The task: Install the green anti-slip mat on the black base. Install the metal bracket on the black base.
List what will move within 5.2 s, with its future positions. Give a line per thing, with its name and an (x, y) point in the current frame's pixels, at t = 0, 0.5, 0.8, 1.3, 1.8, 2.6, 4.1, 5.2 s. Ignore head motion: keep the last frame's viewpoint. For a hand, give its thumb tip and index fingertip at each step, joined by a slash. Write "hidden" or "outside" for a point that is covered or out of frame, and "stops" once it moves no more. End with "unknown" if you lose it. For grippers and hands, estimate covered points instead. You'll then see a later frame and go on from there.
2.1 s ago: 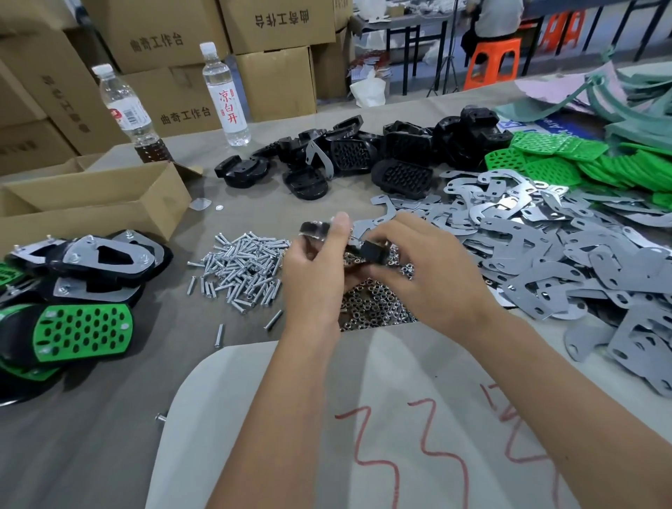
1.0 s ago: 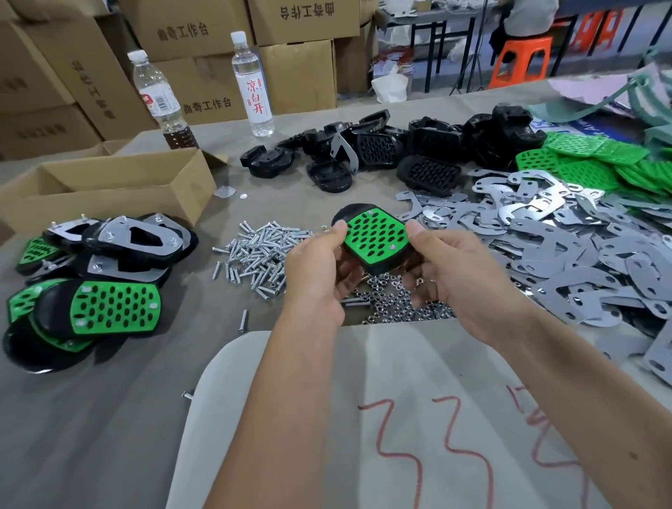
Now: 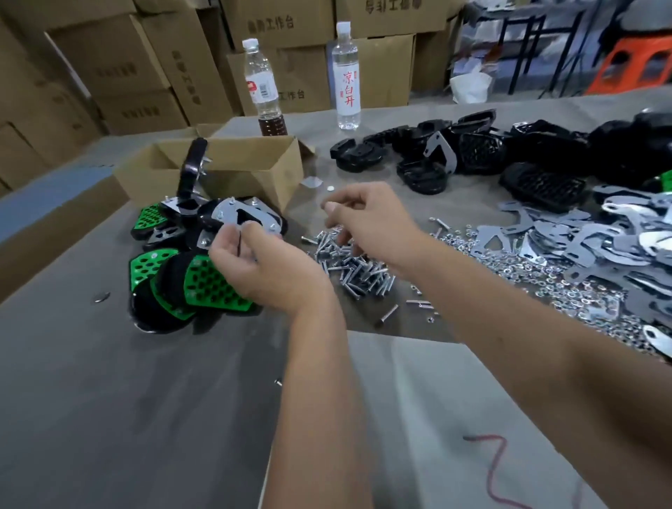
black plastic base: (543, 187) (518, 178) (531, 181) (551, 233) outside outside (522, 264) (525, 254)
green perforated anti-slip mat: hidden hidden hidden hidden hidden outside (607, 258) (539, 253)
left hand: (248, 236)/(235, 227) (402, 216)/(402, 211) (452, 206)/(454, 199) (500, 192)/(523, 212) outside outside (492, 249)/(501, 242) (497, 236)/(508, 232)
right hand: (332, 211)/(324, 214) (512, 197)/(518, 186) (521, 201)/(562, 177) (521, 254)/(566, 199) outside outside (569, 249)/(623, 282) (561, 254)/(570, 257)

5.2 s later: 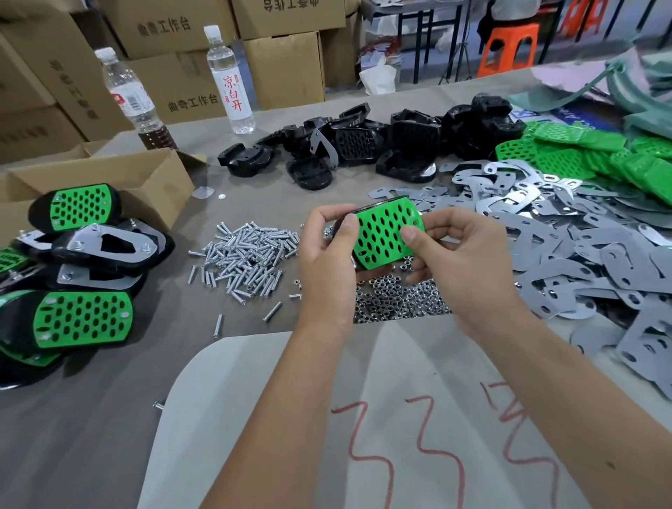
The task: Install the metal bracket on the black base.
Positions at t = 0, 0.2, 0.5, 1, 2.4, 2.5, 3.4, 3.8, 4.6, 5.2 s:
black plastic base: (376, 235) (374, 235) (370, 239) (370, 240) (381, 243) (379, 244) (374, 220) (375, 234) (211, 238) (341, 255)
green perforated anti-slip mat: (387, 232) (390, 229) (407, 208) (402, 232) (393, 243) (392, 244) (383, 219) (387, 233) (214, 238) (347, 266)
left hand: (349, 223)/(359, 217) (337, 225)/(354, 218) (334, 226)/(352, 219) (336, 228)/(350, 225) (375, 244)/(367, 221) (374, 238)/(367, 220) (379, 244)/(372, 224) (374, 238)/(372, 225) (191, 206)/(202, 228) (328, 219)/(332, 244)
right hand: (405, 230)/(413, 231) (409, 227)/(416, 229) (429, 211)/(426, 214) (419, 215)/(416, 224) (413, 228)/(406, 218) (411, 230)/(407, 222) (414, 240)/(396, 222) (417, 220)/(391, 219) (283, 305)/(271, 297) (376, 233)/(376, 218)

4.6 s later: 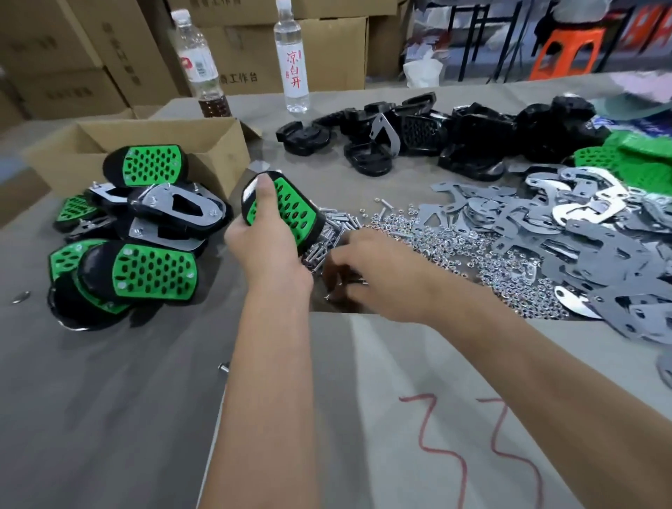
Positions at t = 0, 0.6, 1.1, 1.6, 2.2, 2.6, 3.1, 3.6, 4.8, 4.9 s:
black plastic base: (284, 210) (411, 243) (426, 251) (412, 261) (448, 231) (456, 247) (463, 252) (463, 256) (438, 219) (435, 214)
green perforated anti-slip mat: (287, 211) (416, 255) (431, 262) (416, 270) (452, 244) (455, 257) (461, 259) (463, 259) (441, 221) (437, 219)
silver screw: hidden (448, 231) (445, 233) (436, 247) hidden hidden hidden hidden hidden hidden
silver screw: hidden hidden hidden hidden hidden hidden (412, 223) (473, 258) (463, 237) (455, 241)
left hand: (270, 175)/(277, 199) (403, 205)/(404, 231) (416, 210)/(420, 234) (422, 218)/(396, 249) (448, 191)/(453, 207) (368, 288)/(375, 275) (417, 236)/(414, 218) (445, 238)/(414, 251) (428, 213)/(419, 230) (425, 207)/(419, 222)
right hand: (344, 286)/(332, 277) (456, 225)/(460, 209) (450, 231)/(449, 231) (441, 242)/(443, 243) (469, 208)/(455, 215) (479, 219)/(471, 234) (452, 222)/(444, 222) (482, 248)/(482, 254) (467, 229)/(494, 244) (462, 228)/(488, 252)

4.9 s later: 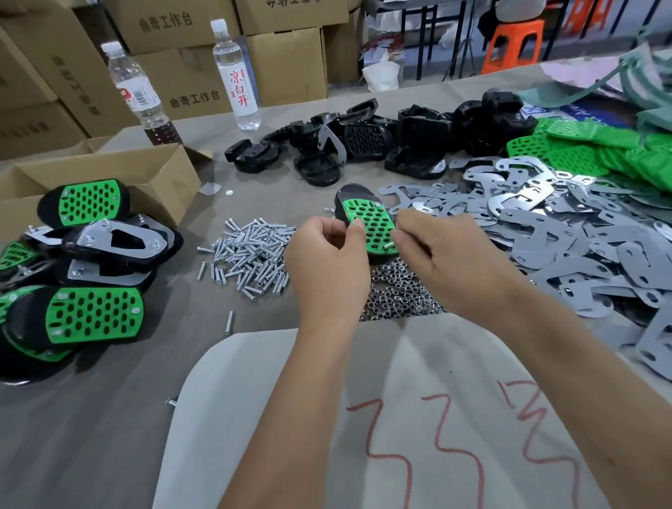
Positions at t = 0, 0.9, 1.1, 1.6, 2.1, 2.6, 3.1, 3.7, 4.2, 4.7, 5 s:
black plastic base: (368, 221) (391, 200) (408, 202) (410, 210) (405, 224) (391, 220) (397, 221) (363, 237) (370, 231) (368, 231) (391, 245)
green perforated anti-slip mat: (371, 226) (393, 205) (409, 206) (412, 208) (407, 227) (393, 224) (398, 224) (366, 244) (373, 237) (370, 235) (391, 256)
silver screw: hidden (401, 177) (420, 183) (421, 190) (412, 205) (396, 198) (408, 204) (370, 212) (374, 206) (376, 207) hidden
silver screw: (388, 246) hidden hidden hidden hidden hidden hidden hidden (381, 267) (380, 260) (390, 289)
silver screw: hidden hidden hidden hidden hidden hidden (321, 239) (326, 217) (338, 215) (356, 214) (367, 213)
left hand: (359, 215)/(356, 230) (371, 206)/(369, 218) (364, 254)/(353, 256) (350, 296)/(348, 290) (341, 279)/(339, 277) (332, 299)/(347, 291) (324, 248)/(321, 233) (331, 222)/(316, 214) (346, 213)/(335, 214) (343, 211)/(353, 227) (377, 216)/(382, 228)
right hand: (394, 232)/(419, 252) (399, 216)/(390, 224) (410, 215)/(397, 222) (415, 208)/(399, 224) (412, 239)/(401, 241) (402, 242)/(393, 243) (403, 245)/(394, 244) (374, 266)/(367, 253) (383, 257)/(367, 242) (390, 235)/(373, 244) (408, 217)/(410, 234)

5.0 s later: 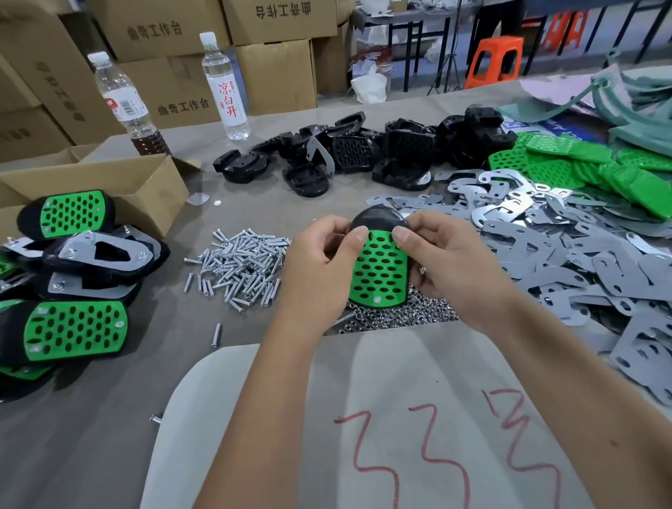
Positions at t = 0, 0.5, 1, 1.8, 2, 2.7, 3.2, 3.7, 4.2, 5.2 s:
black plastic base: (378, 257) (383, 246) (392, 228) (402, 224) (382, 225) (374, 249) (375, 252) (370, 251) (364, 248) (370, 257)
green perforated anti-slip mat: (378, 268) (381, 255) (388, 234) (395, 229) (375, 230) hidden hidden hidden hidden hidden
flat metal bracket: hidden hidden hidden hidden hidden (515, 194) (404, 253) (393, 249) (384, 251) (387, 252)
silver screw: (354, 226) (371, 224) (389, 202) (399, 199) (389, 206) (356, 228) (373, 233) (366, 233) (359, 227) (357, 235)
left hand: (364, 229)/(369, 240) (384, 286)/(374, 216) (381, 266)/(370, 248) (390, 262)/(377, 195) (366, 272)/(384, 197) (377, 249)/(379, 232) (377, 254)/(387, 241) (367, 251)/(380, 237) (371, 251)/(375, 236) (369, 275)/(379, 256)
right hand: (394, 229)/(396, 246) (406, 229)/(400, 237) (420, 218)/(413, 224) (421, 216)/(432, 230) (399, 220)/(409, 243) (498, 195)/(516, 194) (400, 215)/(397, 233) (386, 229)/(404, 226) (375, 242)/(389, 261) (383, 257)/(405, 252)

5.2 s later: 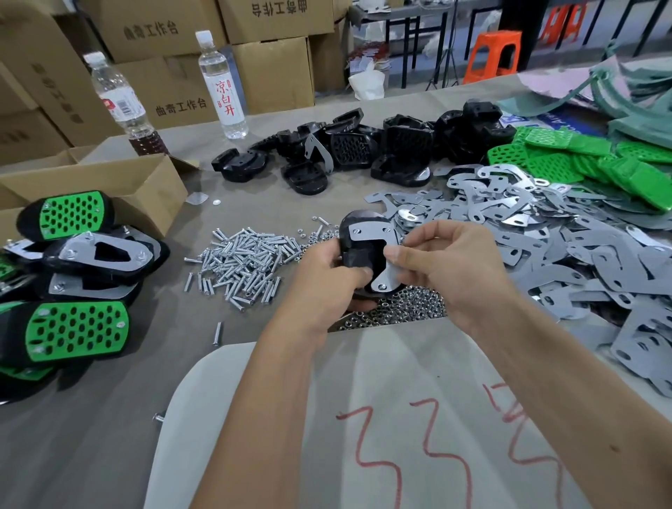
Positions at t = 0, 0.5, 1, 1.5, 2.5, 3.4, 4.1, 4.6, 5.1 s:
black plastic base: (370, 253) (376, 244) (381, 247) (376, 247) (365, 251) (374, 245) (356, 239) (356, 234) (381, 210)
flat metal bracket: (386, 248) (393, 240) (396, 243) (390, 244) (380, 249) (390, 248) (372, 234) (374, 230) (395, 205)
silver screw: (385, 230) (396, 221) (396, 225) (389, 224) hidden (392, 230) (364, 214) (367, 211) (392, 185)
silver screw: (382, 287) (384, 286) (385, 290) (378, 290) (372, 295) (378, 290) (371, 277) (372, 274) (388, 249)
silver screw: (357, 231) (368, 220) (365, 229) (358, 230) (345, 236) (360, 235) (335, 226) (337, 223) (361, 192)
left hand: (369, 271)/(379, 252) (373, 262)/(382, 242) (366, 249)/(366, 233) (357, 249)/(364, 233) (336, 229)/(352, 242) (376, 246)/(362, 231) (354, 234)/(350, 232) (352, 231)/(345, 227) (379, 254)/(375, 237)
right hand: (383, 253)/(405, 247) (385, 246)/(382, 244) (388, 249)/(384, 239) (385, 251)/(374, 234) (371, 253)/(354, 216) (382, 240)/(379, 231) (373, 267)/(362, 243) (371, 263)/(363, 243) (390, 240)/(388, 225)

